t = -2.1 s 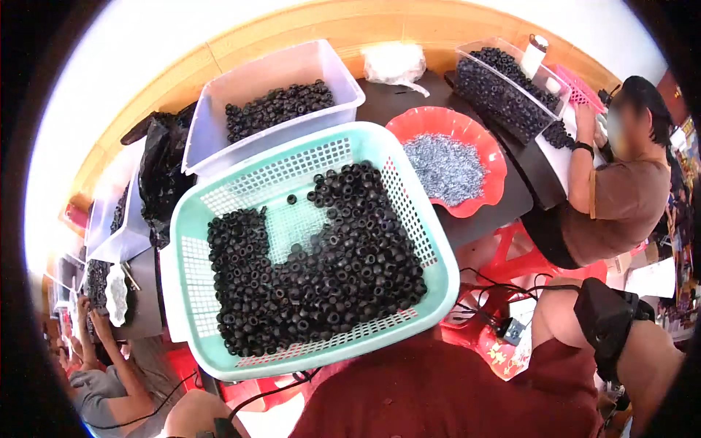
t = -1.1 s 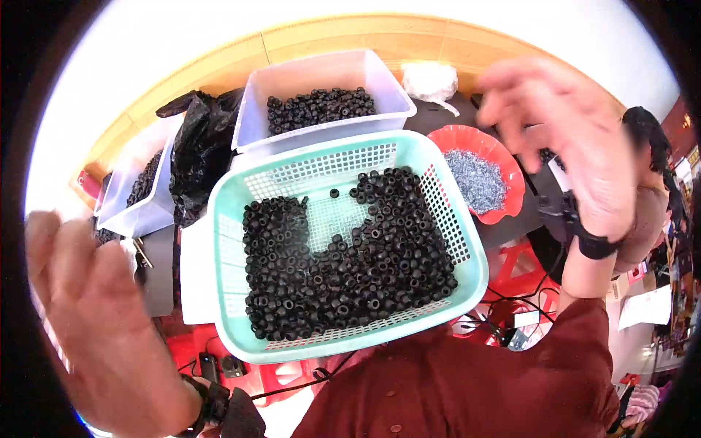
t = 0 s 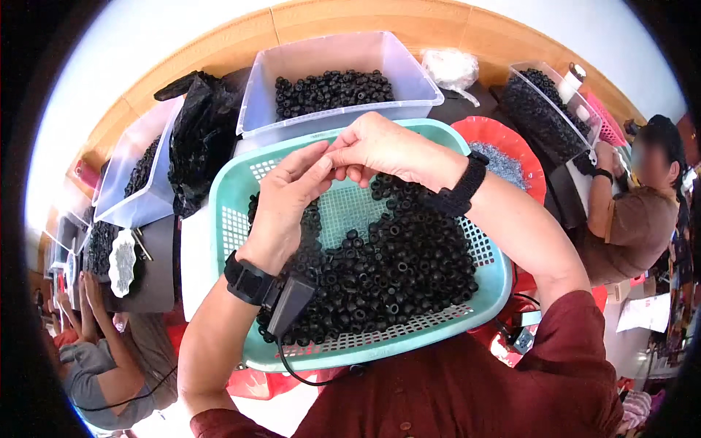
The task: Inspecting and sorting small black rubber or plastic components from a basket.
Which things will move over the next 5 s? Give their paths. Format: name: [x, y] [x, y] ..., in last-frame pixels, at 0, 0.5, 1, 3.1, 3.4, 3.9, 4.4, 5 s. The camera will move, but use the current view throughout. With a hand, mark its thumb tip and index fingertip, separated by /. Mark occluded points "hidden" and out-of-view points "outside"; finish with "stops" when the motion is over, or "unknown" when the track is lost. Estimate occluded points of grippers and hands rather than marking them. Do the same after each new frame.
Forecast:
black round ring cap: [333, 178] [317, 171] [320, 174] [291, 147] [301, 146] [301, 153] [296, 146] [307, 155]
small black cylindrical insert: [317, 191] [317, 191] [317, 191] [317, 191] [322, 192] hidden hidden [318, 136]
left hand: [326, 160]/[328, 147] [309, 168]/[316, 159] [313, 174]/[323, 157] [277, 150]/[287, 126] [286, 147]/[297, 130] [289, 150]/[299, 138] [284, 148]/[295, 128] [296, 157]/[303, 136]
right hand: [327, 158]/[334, 169] [362, 186]/[362, 182] [355, 174]/[358, 165] [323, 175]/[324, 175] [328, 187]/[329, 190] [340, 190]/[334, 189] [339, 189]/[341, 190] [329, 137]/[310, 110]

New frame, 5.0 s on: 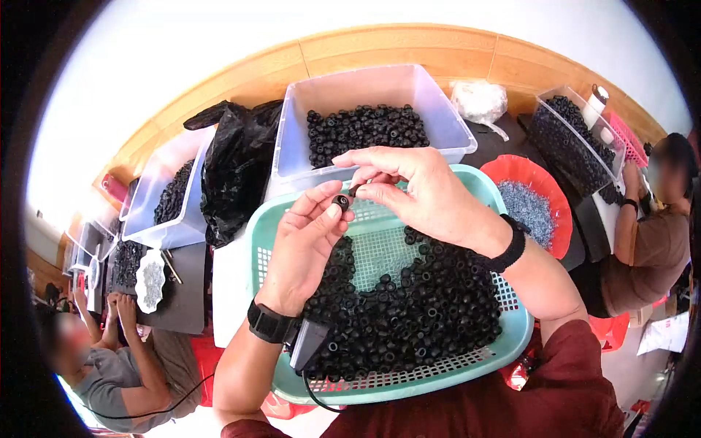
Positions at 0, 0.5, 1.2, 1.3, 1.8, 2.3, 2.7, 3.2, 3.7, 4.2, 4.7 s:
black round ring cap: [342, 203] [349, 208] [350, 210] [350, 212] [350, 213] [354, 217] [347, 215] [349, 221] [349, 223] [348, 221] [352, 216]
left hand: [332, 208]/[338, 185] [349, 215]/[347, 198] [351, 217]/[349, 201] [350, 218]/[348, 203] [341, 217]/[343, 205] [344, 210]/[355, 208] [332, 205]/[353, 206] [332, 207]/[353, 210] [333, 210]/[353, 215] [333, 209]/[354, 210] [341, 216]/[350, 205]
right hand: [364, 191]/[346, 164] [371, 202]/[354, 135] [366, 206]/[361, 201] [365, 211]/[362, 205] [361, 225]/[357, 201] [360, 229]/[354, 203] [355, 229]/[354, 202] [361, 232]/[344, 199] [358, 237]/[345, 202] [355, 239]/[341, 198] [365, 230]/[343, 187]

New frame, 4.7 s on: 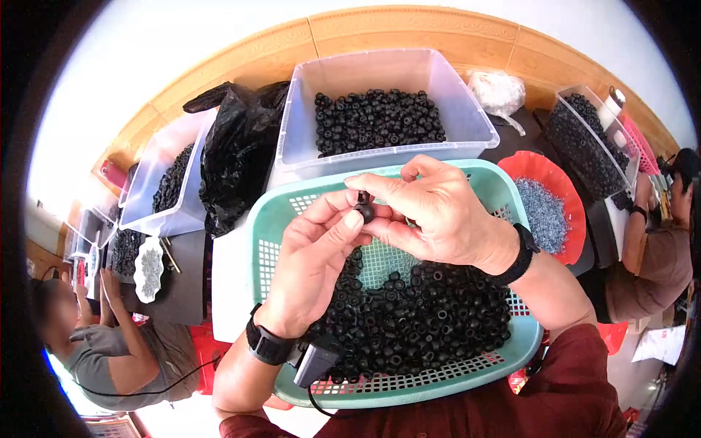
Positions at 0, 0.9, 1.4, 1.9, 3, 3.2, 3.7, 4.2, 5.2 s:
black round ring cap: [364, 212] [364, 216] [374, 222] [380, 221] [369, 211] [387, 141] hidden hidden hidden
left hand: [352, 212]/[362, 200] [351, 212]/[365, 204] [368, 220]/[376, 213] [376, 230]/[381, 217] [357, 213]/[370, 207] [332, 190]/[348, 183] [322, 193]/[331, 181] [330, 197]/[337, 186] [336, 204]/[345, 191]
right hand: [377, 227]/[355, 180] [366, 232]/[352, 187] [369, 238]/[391, 206] [376, 243]/[407, 212] [365, 226]/[384, 203] [374, 167]/[398, 139] [370, 231]/[355, 230] [385, 227]/[386, 229] [389, 238]/[390, 234]

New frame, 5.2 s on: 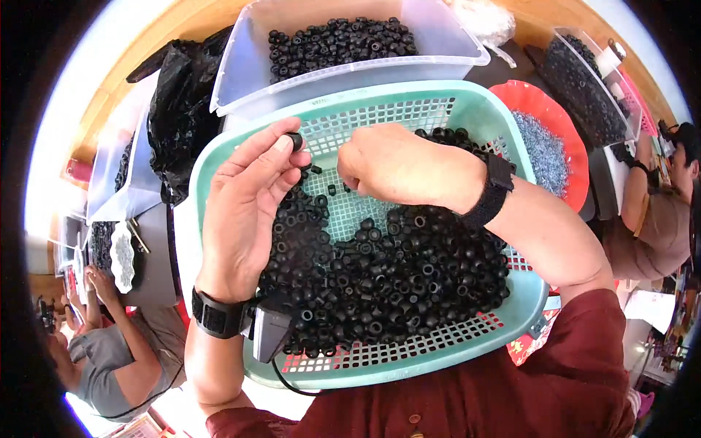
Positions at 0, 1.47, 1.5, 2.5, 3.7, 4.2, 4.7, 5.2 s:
black round ring cap: [294, 141] [303, 142] [305, 142] [302, 141] [279, 124] [294, 133] [296, 133] [303, 138]
small black cylindrical insert: [346, 187] [346, 187] [346, 187] [346, 187] [347, 187] [313, 110] [306, 114] [305, 123]
left hand: [280, 142]/[294, 126] [302, 152]/[300, 120] [303, 152]/[300, 120] [295, 152]/[295, 119] [262, 136]/[277, 107] [282, 143]/[289, 111] [293, 144]/[294, 120] [301, 147]/[299, 126]
right hand: [359, 179]/[360, 175] [325, 132]/[304, 104] [324, 132]/[303, 103] [317, 127]/[320, 119] [354, 182]/[355, 180] [331, 106]/[312, 91] [328, 115]/[292, 59] [321, 126]/[279, 73]

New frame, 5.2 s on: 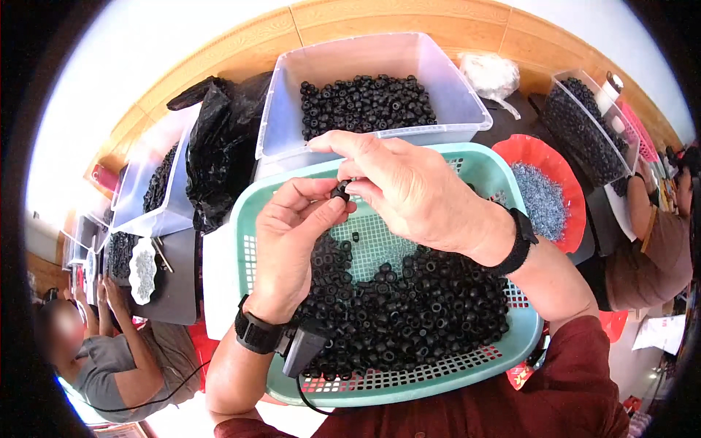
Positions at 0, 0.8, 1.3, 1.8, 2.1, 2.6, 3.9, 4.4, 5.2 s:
black round ring cap: [338, 194] [345, 200] [338, 197] [342, 200] [342, 195] [339, 197] [339, 205] [344, 202] [348, 210]
left hand: [337, 201]/[335, 183] [334, 200]/[335, 194] [326, 195]/[330, 181] [324, 199]/[338, 185] [329, 201]/[341, 184] [329, 201]/[342, 190] [333, 210]/[335, 189] [339, 216]/[338, 186] [328, 208]/[338, 189]
right hand: [356, 188]/[327, 144] [356, 190]/[325, 122] [352, 210]/[313, 159] [343, 214]/[331, 178] [348, 207]/[341, 176] [354, 213]/[340, 179] [333, 174]/[373, 228] [344, 182]/[388, 212] [337, 187]/[383, 217]

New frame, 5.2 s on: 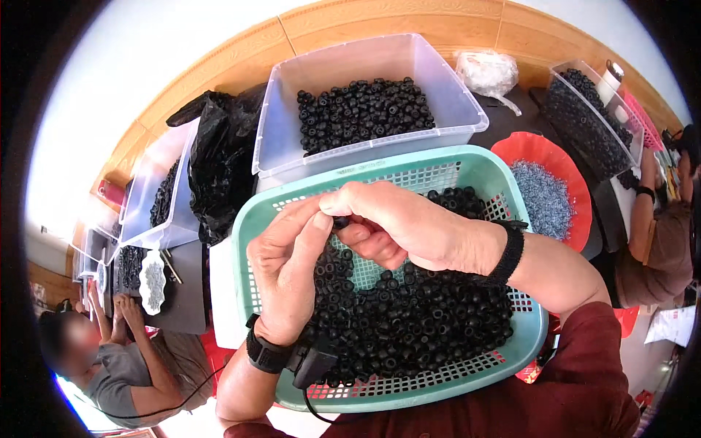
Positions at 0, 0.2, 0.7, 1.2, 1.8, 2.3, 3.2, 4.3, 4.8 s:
black round ring cap: [340, 222] [339, 223] [341, 219] [343, 212] [336, 211] [346, 212] [336, 212] [326, 216] [322, 216]
left hand: [321, 221]/[331, 201] [320, 222]/[333, 201] [320, 222]/[342, 196] [330, 222]/[343, 196] [328, 220]/[333, 195] [338, 218]/[345, 196] [325, 219]/[335, 192] [338, 224]/[329, 199] [333, 222]/[323, 200]
right hand: [327, 201]/[374, 228] [329, 203]/[369, 231] [332, 203]/[358, 235] [333, 195]/[369, 227] [331, 187]/[378, 221] [345, 192]/[377, 231] [335, 192]/[367, 231] [326, 195]/[349, 230] [320, 199]/[340, 233]

